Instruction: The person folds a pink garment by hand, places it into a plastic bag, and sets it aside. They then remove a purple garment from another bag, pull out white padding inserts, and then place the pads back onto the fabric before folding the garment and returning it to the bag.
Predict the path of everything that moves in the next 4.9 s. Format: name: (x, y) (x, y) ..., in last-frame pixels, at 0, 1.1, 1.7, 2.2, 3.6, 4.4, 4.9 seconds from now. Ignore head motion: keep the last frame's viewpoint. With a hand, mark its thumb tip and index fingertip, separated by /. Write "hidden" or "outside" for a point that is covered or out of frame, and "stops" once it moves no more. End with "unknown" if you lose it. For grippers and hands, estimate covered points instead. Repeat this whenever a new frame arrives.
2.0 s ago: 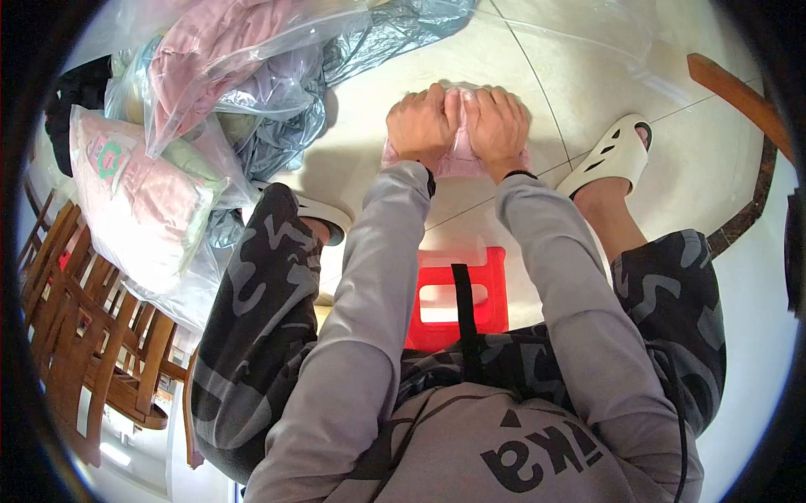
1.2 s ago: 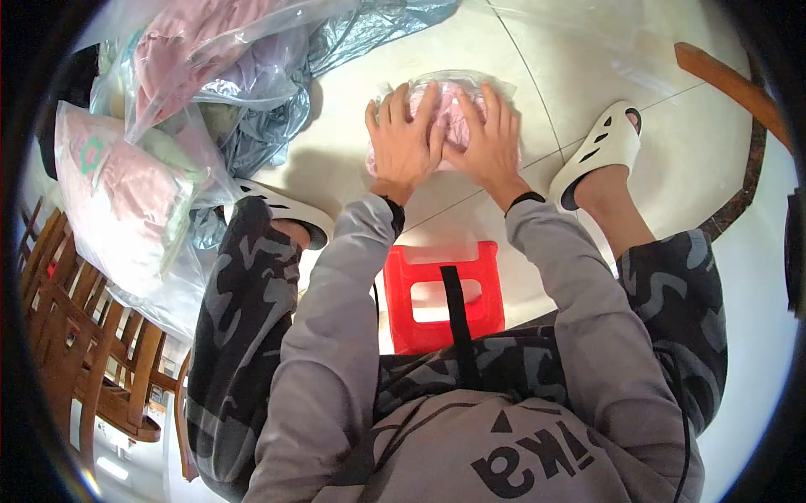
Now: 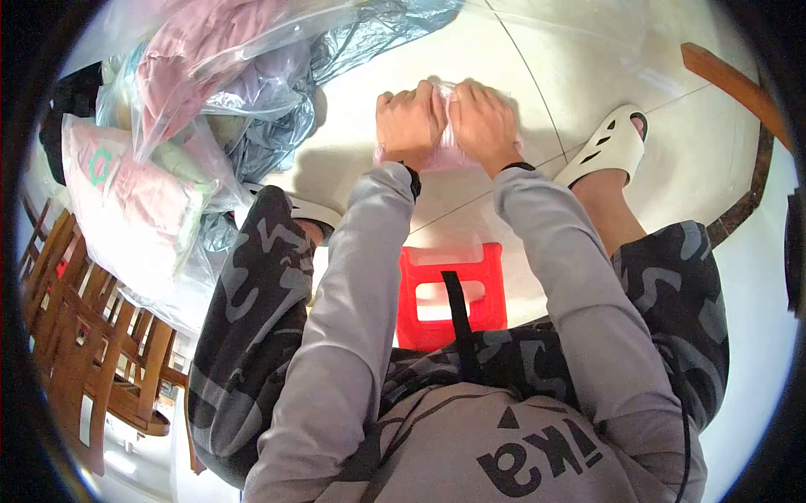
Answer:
pink garment in clear plastic bag: (447, 126) (447, 127) (446, 127) (445, 132) (442, 135) (428, 131) outside
left hand: (437, 92)/(429, 98) (437, 93)/(430, 91) (436, 98)/(427, 89) (438, 141)/(430, 109) (438, 135)/(433, 106) (330, 181)/(329, 168) outside
right hand: (454, 101)/(461, 96) (454, 97)/(460, 92) (451, 107)/(457, 86) (447, 148)/(445, 113) (449, 134)/(450, 106) (520, 156)/(519, 132) (481, 492)/(488, 472)

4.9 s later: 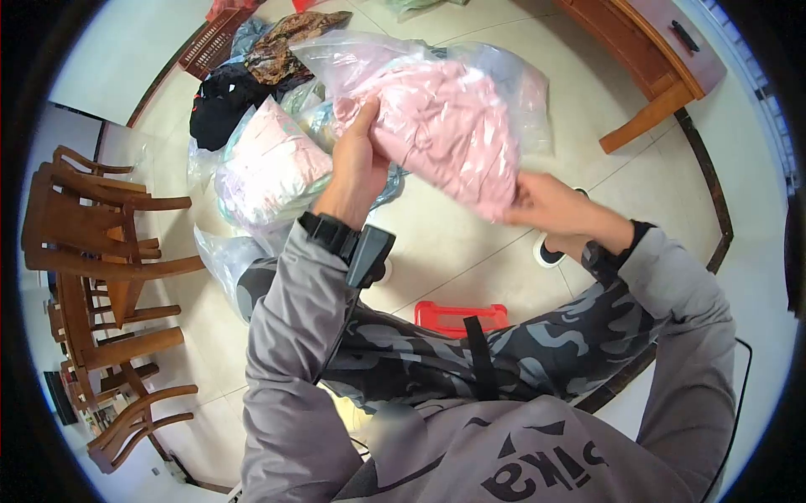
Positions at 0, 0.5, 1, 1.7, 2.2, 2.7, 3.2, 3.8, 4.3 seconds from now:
pink garment in clear plastic bag: (435, 131) (471, 185) (477, 165) (458, 158) (456, 163) (452, 154) (460, 134) (464, 152) (427, 136)
left hand: (372, 96)/(386, 94) (407, 115)/(443, 117) (438, 123)/(448, 131) (419, 113)/(435, 120) (417, 107)/(451, 107) (420, 107)/(447, 106) (490, 124)/(476, 102) (450, 101)/(462, 99) (386, 90)/(425, 81)
right hand: (499, 215)/(494, 192) (517, 155)/(497, 148) (508, 123)/(502, 117) (495, 135)/(489, 118) (476, 136)/(470, 118) (473, 130)/(457, 120) (502, 88)/(480, 104) (496, 76)/(472, 92) (463, 113)/(456, 108)

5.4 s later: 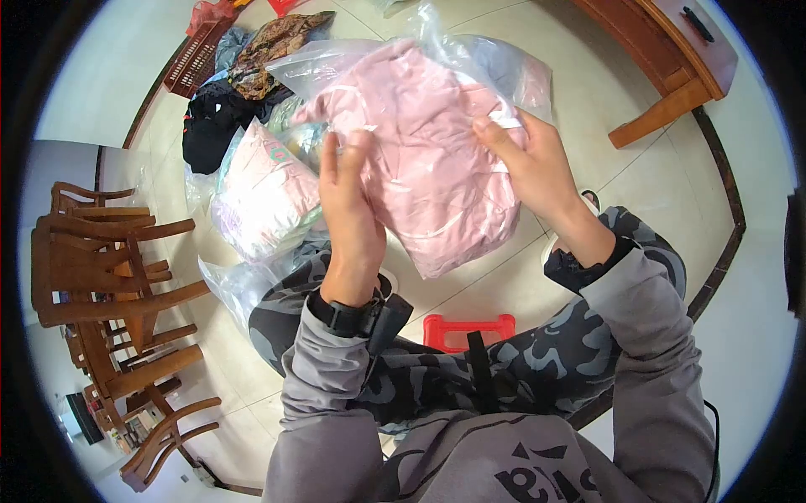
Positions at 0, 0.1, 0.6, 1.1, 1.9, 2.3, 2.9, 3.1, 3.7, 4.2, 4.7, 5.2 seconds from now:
pink garment in clear plastic bag: (426, 151) (427, 145) (454, 209) (324, 148) (308, 145) stops
purple garment: (494, 63) (494, 63) (494, 63) (494, 63) (494, 63) (494, 63) (437, 57) (447, 63) (358, 109) (436, 256) (457, 347) (463, 207)
clear plastic zip bag: (497, 69) (497, 69) (497, 69) (497, 69) (497, 69) (497, 69) (443, 64) (453, 70) (359, 110) (443, 255) (452, 334) (457, 213)
left hand: (363, 135)/(366, 119) (365, 144)/(399, 129) (432, 194)/(447, 203) (301, 167)/(317, 173) (438, 254)/(430, 225) (435, 255)/(436, 229) (419, 250)/(424, 218) (418, 250)/(423, 217) (419, 229)/(412, 208) (456, 298)/(459, 239) (460, 269)/(457, 286) (453, 223)/(461, 233)
right hand: (479, 123)/(476, 118) (490, 116)/(479, 121) (518, 178)/(530, 154) (540, 190)/(548, 145) (507, 160)/(517, 151) (504, 127)/(506, 114) (500, 113)/(498, 112) (508, 113)/(505, 115) (481, 138)/(481, 141) (497, 235)/(504, 240) (488, 327)/(508, 318) (482, 256)/(482, 245)

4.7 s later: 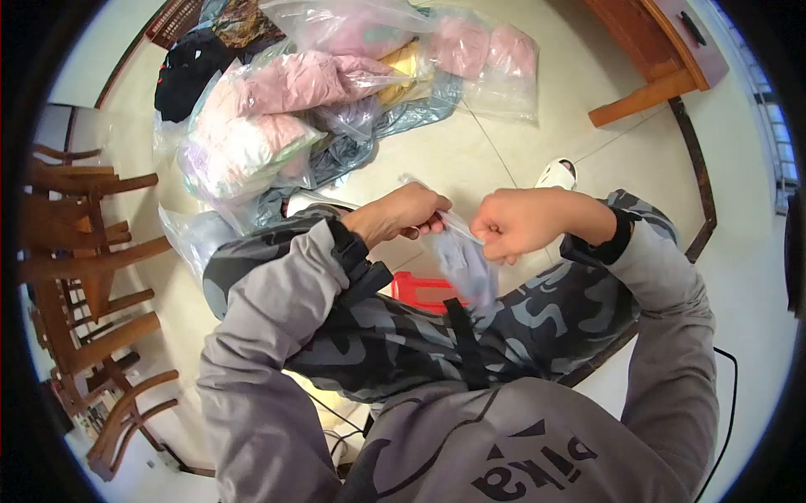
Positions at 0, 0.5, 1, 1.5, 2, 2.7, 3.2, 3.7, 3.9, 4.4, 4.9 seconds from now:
purple garment: (465, 265) (462, 131) (467, 175) (458, 153) (466, 144) (478, 169) (473, 161) (464, 157) (468, 152) (470, 158) (460, 171)
clear plastic zip bag: (458, 250) (457, 134) (471, 170) (466, 151) (474, 140) (478, 171) (477, 170) (468, 158) (471, 150) (474, 151) (472, 160)
left hand: (449, 205)/(445, 223) (447, 150)/(455, 163) (470, 166)/(469, 181) (469, 147)/(459, 168) (449, 154)/(442, 171) (472, 182)/(452, 197) (446, 176)/(439, 165) (404, 163)/(406, 134) (420, 148)/(414, 127) (458, 128)/(462, 148) (450, 120)/(455, 149)
right hand: (488, 258)/(509, 248) (480, 183)/(478, 174) (477, 180)/(491, 176) (480, 153)/(489, 167) (524, 131)/(529, 138) (497, 160)/(508, 163) (492, 149)/(508, 158) (502, 150)/(522, 155) (504, 159)/(523, 161) (489, 143)/(495, 140) (473, 124)/(468, 136)

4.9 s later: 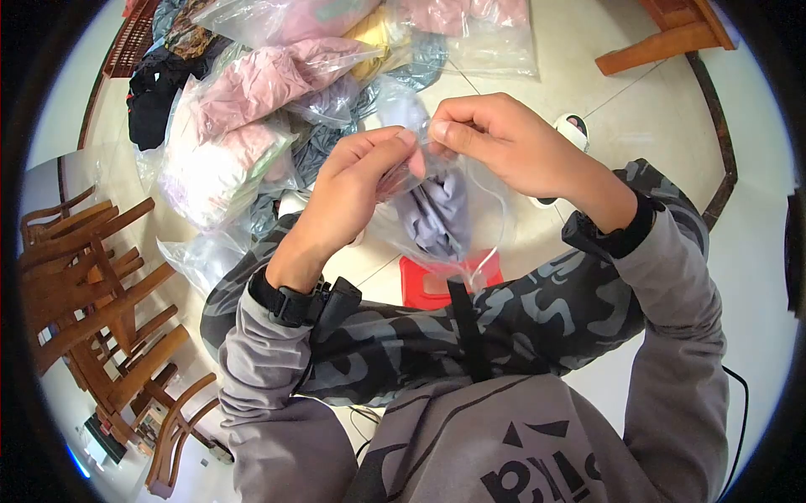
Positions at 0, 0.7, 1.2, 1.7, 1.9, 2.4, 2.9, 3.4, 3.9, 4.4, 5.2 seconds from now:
purple garment: (432, 192) (420, 182) (437, 148) (423, 146) (434, 134) (439, 136) (435, 126) (428, 134) (436, 129) (406, 135) (414, 155)
clear plastic zip bag: (441, 189) (427, 175) (437, 154) (424, 137) (429, 124) (446, 133) (445, 122) (434, 139) (434, 133) (410, 145) (409, 131)
left hand: (406, 136)/(419, 172) (403, 137)/(416, 164) (390, 126)/(390, 131) (369, 144)/(356, 135) (372, 159)/(354, 161) (408, 130)/(398, 168) (407, 133)/(397, 172) (411, 136)/(413, 171) (425, 141)/(427, 174) (413, 143)/(426, 174) (385, 133)/(418, 141)
right hand: (437, 137)/(436, 148) (456, 135)/(452, 121) (477, 117)/(472, 116) (463, 128)/(462, 122) (468, 122)/(465, 115) (497, 84)/(498, 85) (497, 79)/(485, 55) (455, 129)/(464, 119) (452, 132)/(497, 108) (430, 170)/(442, 133) (434, 140)/(423, 112)

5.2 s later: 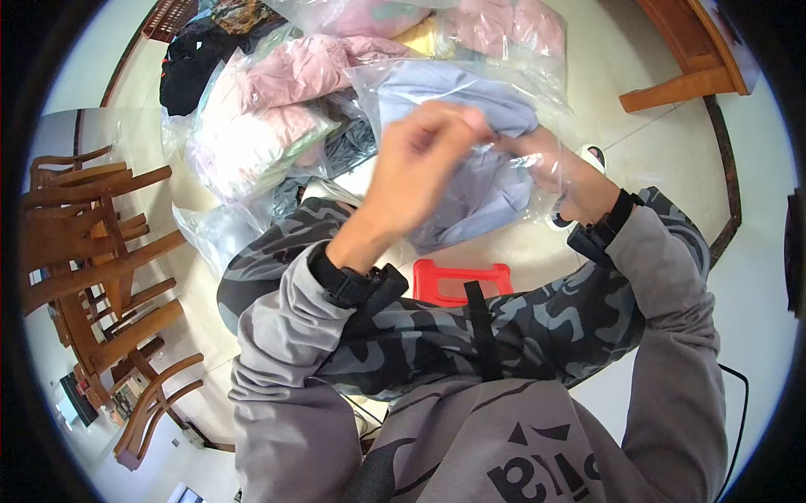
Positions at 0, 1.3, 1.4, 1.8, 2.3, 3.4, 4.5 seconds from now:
purple garment: (463, 153) (570, 87) (561, 96) (477, 134) (474, 177) (461, 182) (460, 162)
clear plastic zip bag: (460, 132) (464, 165) (435, 143) stops
left hand: (467, 120)/(485, 135) (405, 163)/(400, 171) (411, 150)/(407, 160) outside/(537, 457) (506, 489)/(556, 445) (432, 196)/(434, 203) (394, 142)/(402, 141)
right hand: (486, 142)/(475, 118) (616, 92)/(604, 82) (599, 98)/(591, 89) (504, 137)/(496, 131) (494, 177)/(488, 173) (487, 189)/(488, 197) (517, 110)/(504, 106)

